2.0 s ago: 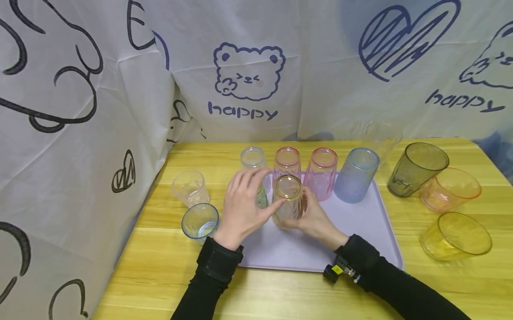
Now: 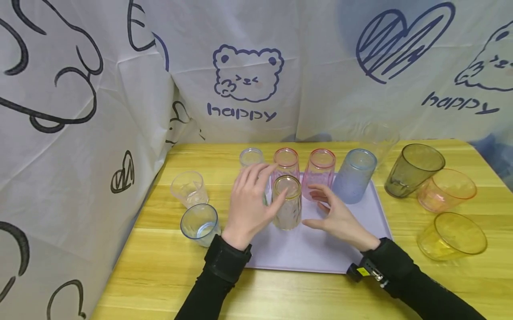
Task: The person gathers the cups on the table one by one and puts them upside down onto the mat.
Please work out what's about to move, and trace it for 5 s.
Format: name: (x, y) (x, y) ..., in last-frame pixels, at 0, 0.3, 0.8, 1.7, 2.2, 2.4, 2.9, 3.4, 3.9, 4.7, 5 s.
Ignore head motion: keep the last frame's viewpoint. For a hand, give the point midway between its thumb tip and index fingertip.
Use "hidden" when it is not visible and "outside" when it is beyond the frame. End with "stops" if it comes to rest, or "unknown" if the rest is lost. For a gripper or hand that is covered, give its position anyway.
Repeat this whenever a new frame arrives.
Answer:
left hand: (279, 177) (289, 173) (313, 170) (363, 168) (374, 167) (375, 167) (376, 168) (379, 168) (377, 169) (370, 169) (364, 172)
right hand: (302, 202) (314, 198) (339, 194) (394, 156) (401, 154) (401, 155) (398, 156) (393, 160) (393, 164) (400, 166) (399, 170)

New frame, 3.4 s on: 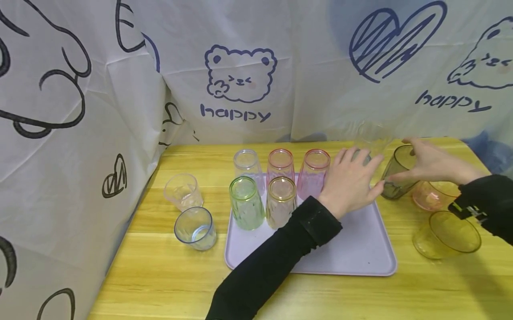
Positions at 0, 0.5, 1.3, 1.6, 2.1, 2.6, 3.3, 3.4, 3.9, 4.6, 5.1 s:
dark smoky gray tumbler: (402, 172) (400, 172) (405, 172) (403, 175) (400, 189) (366, 193) (335, 175) (332, 174) (324, 180) (326, 182) (323, 189)
left hand: (373, 168) (372, 169) (365, 169) (358, 173) (338, 176) (311, 167) (293, 156) (293, 156) (301, 160) (304, 161) (312, 170)
right hand: (387, 159) (387, 164) (394, 165) (394, 169) (396, 178) (371, 186) (344, 169) (341, 168) (333, 174) (334, 178) (325, 189)

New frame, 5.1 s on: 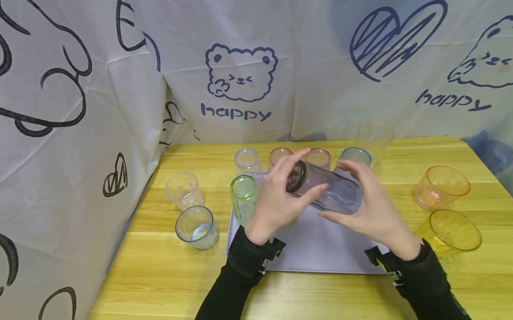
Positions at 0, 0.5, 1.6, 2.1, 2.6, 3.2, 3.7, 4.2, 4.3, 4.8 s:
dark smoky gray tumbler: (325, 187) (321, 189) (321, 189) (327, 194) (324, 200) (319, 203) stops
left hand: (312, 169) (319, 172) (319, 173) (299, 174) (294, 183) stops
right hand: (325, 187) (315, 193) (316, 194) (316, 192) (312, 197) (310, 202) (312, 201) stops

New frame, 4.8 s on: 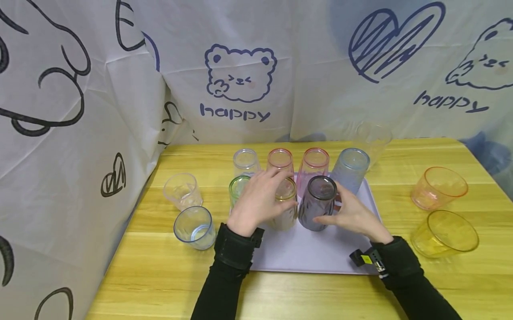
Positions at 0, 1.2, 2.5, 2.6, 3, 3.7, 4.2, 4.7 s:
tall clear tumbler: (370, 145) (370, 145) (370, 145) (370, 145) (370, 145) (370, 145) (375, 147) (386, 155)
left hand: (291, 187) (295, 183) (294, 174) (296, 170) (316, 152) (338, 137) (344, 141) (351, 145)
right hand: (312, 199) (313, 196) (337, 175) (342, 169) (361, 136) (362, 128) (366, 131) (377, 139)

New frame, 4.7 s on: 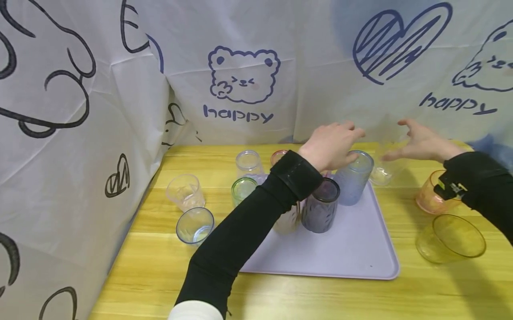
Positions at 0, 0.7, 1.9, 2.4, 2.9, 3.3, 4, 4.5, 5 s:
tall clear tumbler: (390, 157) (388, 159) (393, 125) (378, 135) (358, 160) (348, 168) (335, 174) (336, 175) (344, 183)
left hand: (355, 147) (357, 150) (341, 143) (321, 141) (302, 143) (290, 146) (300, 151) (306, 153) (324, 165)
right hand: (382, 141) (377, 150) (395, 123) (389, 132) (369, 162) (357, 170) (345, 175) (347, 174) (349, 178)

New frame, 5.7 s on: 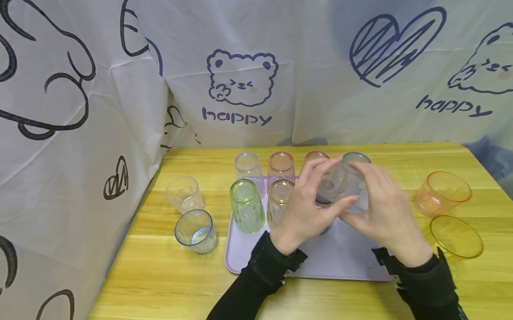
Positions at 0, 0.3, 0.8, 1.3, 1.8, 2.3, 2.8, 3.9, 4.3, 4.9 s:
tall clear tumbler: (343, 186) (345, 186) (373, 186) (371, 197) (360, 207) stops
left hand: (342, 179) (343, 178) (318, 174) (288, 177) (281, 183) (281, 184) (274, 188) (271, 191) (266, 191) (229, 197)
right hand: (338, 184) (338, 183) (357, 184) (355, 189) (347, 199) (346, 203) (352, 207) (351, 204) (357, 201) (345, 189)

